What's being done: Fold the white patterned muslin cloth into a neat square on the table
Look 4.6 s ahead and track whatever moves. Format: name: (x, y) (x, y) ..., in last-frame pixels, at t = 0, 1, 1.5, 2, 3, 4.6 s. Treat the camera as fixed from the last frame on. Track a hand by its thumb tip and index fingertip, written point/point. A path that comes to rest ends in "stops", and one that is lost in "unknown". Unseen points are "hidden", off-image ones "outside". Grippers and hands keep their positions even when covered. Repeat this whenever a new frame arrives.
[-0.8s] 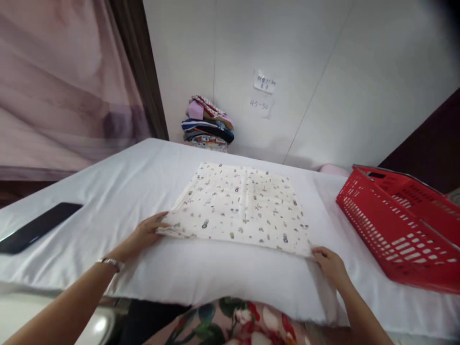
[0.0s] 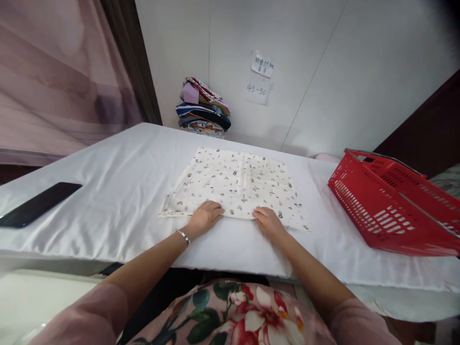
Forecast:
white patterned muslin cloth: (239, 183) (238, 183) (239, 183) (238, 183) (240, 184) (250, 131)
left hand: (222, 214)/(224, 213) (220, 210)/(221, 211) (219, 212)/(220, 215) (216, 208)/(220, 211) (208, 216)/(216, 212) (212, 137)/(216, 137)
right hand: (257, 218)/(251, 216) (256, 213)/(250, 215) (260, 221)/(250, 217) (264, 215)/(254, 212) (271, 229)/(266, 213) (306, 147)/(303, 148)

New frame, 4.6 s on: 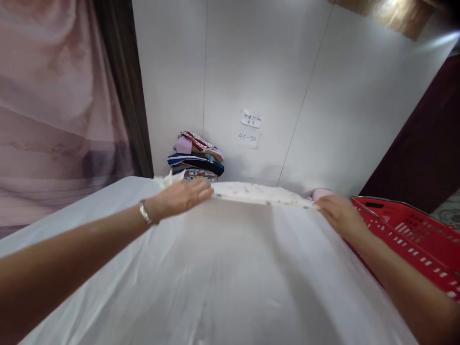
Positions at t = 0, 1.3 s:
white patterned muslin cloth: (248, 194) (239, 259)
left hand: (202, 207)/(208, 205) (176, 295)/(184, 294)
right hand: (317, 209)/(312, 208) (235, 303)/(225, 303)

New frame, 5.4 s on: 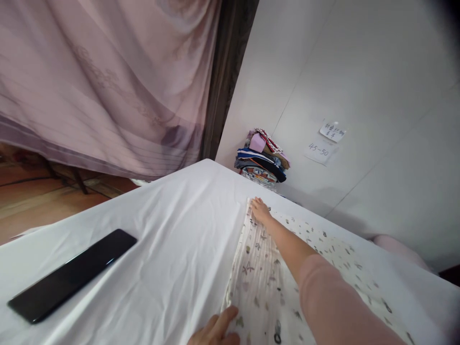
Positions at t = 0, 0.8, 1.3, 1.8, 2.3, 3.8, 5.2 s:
white patterned muslin cloth: (302, 273) (338, 320) (355, 343) (349, 337) (352, 343) outside (323, 303)
right hand: (251, 208)/(248, 204) (237, 336)/(235, 298) (237, 335)/(234, 306) (240, 335)/(230, 322) (243, 333)/outside (232, 342)/(229, 340) (254, 242)/(244, 242)

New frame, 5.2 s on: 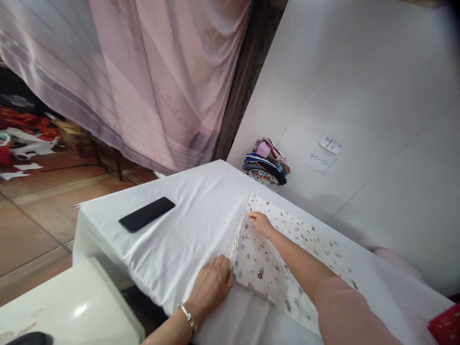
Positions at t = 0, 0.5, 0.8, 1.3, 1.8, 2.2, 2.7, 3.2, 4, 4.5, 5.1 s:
white patterned muslin cloth: (293, 257) (284, 255) stops

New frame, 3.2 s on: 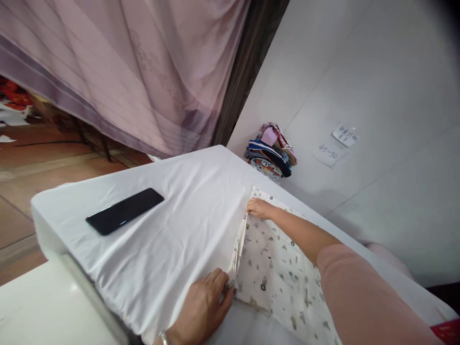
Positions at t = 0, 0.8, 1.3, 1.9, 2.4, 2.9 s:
white patterned muslin cloth: (290, 264) (290, 264) (291, 263) (290, 264) (283, 260) (279, 259)
left hand: (229, 287)/(226, 292) (227, 286)/(225, 293) (227, 286)/(225, 292) (227, 284)/(224, 291) (208, 268)/(205, 276) (203, 267)/(198, 277)
right hand: (249, 213)/(247, 215) (248, 216)/(247, 215) (255, 217)/(255, 218) (249, 216)/(248, 215) (244, 205)/(243, 205) (242, 207)/(238, 200)

